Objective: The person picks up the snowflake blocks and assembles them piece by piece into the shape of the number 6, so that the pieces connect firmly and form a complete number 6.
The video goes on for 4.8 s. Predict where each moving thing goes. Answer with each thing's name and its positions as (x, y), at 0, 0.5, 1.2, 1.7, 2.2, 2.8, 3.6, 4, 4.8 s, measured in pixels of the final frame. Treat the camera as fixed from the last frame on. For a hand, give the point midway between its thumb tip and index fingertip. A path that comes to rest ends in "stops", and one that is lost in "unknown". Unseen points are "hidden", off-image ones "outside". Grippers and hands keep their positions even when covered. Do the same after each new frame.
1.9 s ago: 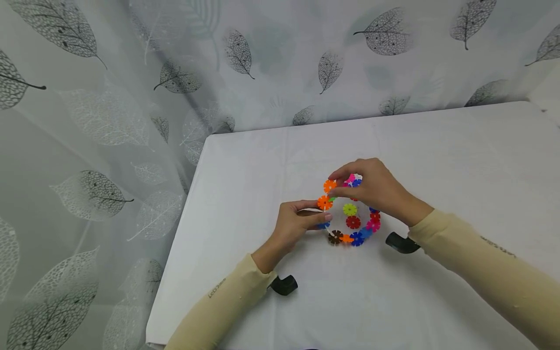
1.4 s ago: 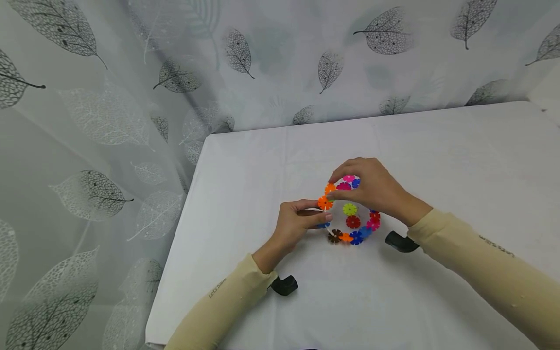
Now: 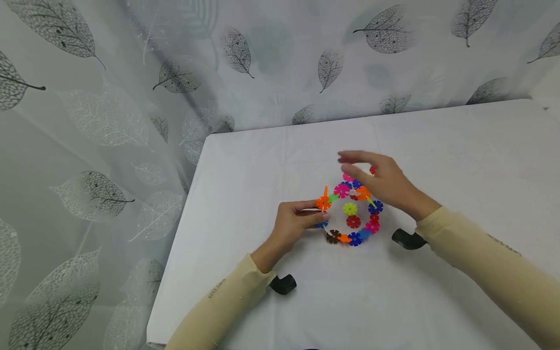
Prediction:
multicolored snowflake block assembly: (350, 214) (335, 208) (331, 207) (333, 208) (333, 209) (336, 208) stops
orange snowflake block: (326, 193) (309, 188) (304, 186) (307, 188) (309, 189) (313, 188) stops
red snowflake block: (374, 170) (374, 170) (374, 170) (374, 171) (369, 167) (339, 165) (318, 175) stops
left hand: (329, 210) (314, 205) (309, 204) (312, 205) (312, 207) (315, 205) (319, 204) stops
right hand: (344, 163) (394, 124) (379, 165) (379, 173) (375, 170) (344, 163) (324, 173) (324, 174) (323, 178)

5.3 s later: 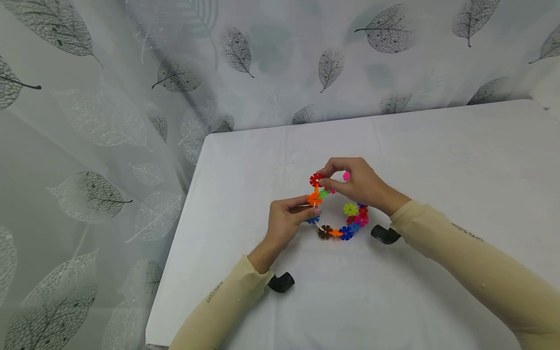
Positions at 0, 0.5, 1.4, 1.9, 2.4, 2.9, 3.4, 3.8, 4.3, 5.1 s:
multicolored snowflake block assembly: (338, 209) (336, 211) (335, 218) (329, 218) (330, 218) (332, 217) stops
orange snowflake block: (316, 192) (315, 194) (308, 200) (303, 202) (304, 200) (307, 198) (307, 198) (309, 197) (313, 197) (314, 197)
red snowflake block: (316, 180) (316, 183) (306, 192) (301, 194) (303, 192) (306, 190) (307, 190) (310, 189) (314, 189) (316, 189)
dark blue snowflake block: (359, 184) (359, 184) (359, 184) (359, 184) (359, 184) (358, 184) (352, 184) (340, 173) (325, 173) (320, 177)
left hand: (320, 204) (320, 203) (312, 200) (307, 203) (310, 202) (312, 199) (312, 199) (314, 199) (317, 198) (319, 198)
right hand: (323, 181) (322, 180) (348, 142) (374, 147) (366, 177) (362, 186) (358, 181) (344, 168) (330, 168) (322, 172)

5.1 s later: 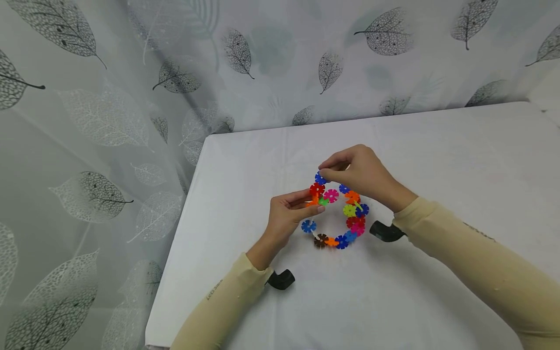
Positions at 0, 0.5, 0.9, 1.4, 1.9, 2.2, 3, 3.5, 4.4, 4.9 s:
dark blue snowflake block: (321, 177) (318, 181) (317, 181) (320, 183) (321, 182) (322, 178) (312, 181) stops
right hand: (323, 173) (317, 174) (318, 174) (321, 177) (322, 175) (324, 169) (357, 140) (372, 145) (365, 175) (364, 177)

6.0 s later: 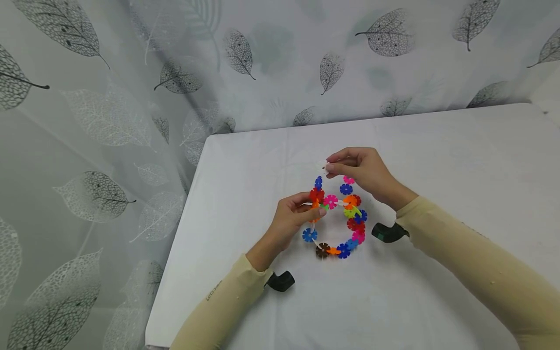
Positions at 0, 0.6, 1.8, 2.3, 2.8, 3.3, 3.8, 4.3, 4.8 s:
white snowflake block: (323, 168) (324, 169) (321, 171) (321, 171) (325, 176) (322, 179) (318, 179) stops
left hand: (326, 204) (324, 196) (324, 194) (325, 192) (328, 194) (326, 184) stops
right hand: (330, 164) (330, 166) (328, 168) (328, 170) (331, 174) (332, 174) (334, 166) (351, 144) (365, 140)

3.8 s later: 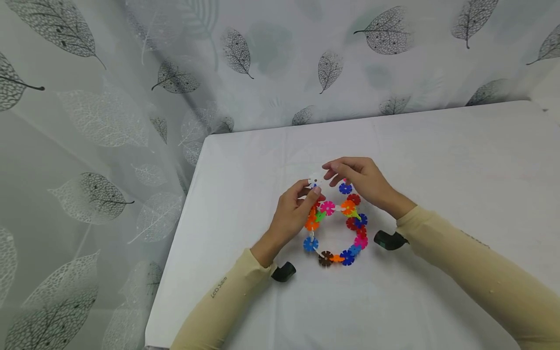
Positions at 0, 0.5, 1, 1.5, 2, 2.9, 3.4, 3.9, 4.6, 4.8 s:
pink snowflake block: (348, 179) (348, 179) (348, 179) (348, 179) (348, 178) (340, 176) (327, 174) (324, 177) stops
right hand: (331, 166) (349, 144) (363, 140) (359, 164) (352, 178) (343, 172) (332, 168) stops

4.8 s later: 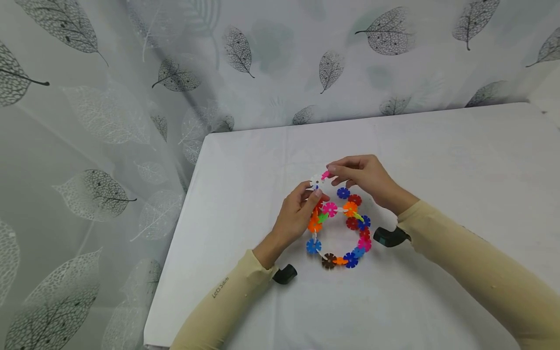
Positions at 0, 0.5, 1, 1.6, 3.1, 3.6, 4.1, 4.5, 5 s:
dark blue snowflake block: (317, 189) (316, 188) hidden hidden (311, 203) stops
right hand: (332, 168) (331, 172) (331, 175) (332, 179) (343, 165) (360, 162) (359, 188) (357, 201) (356, 202)

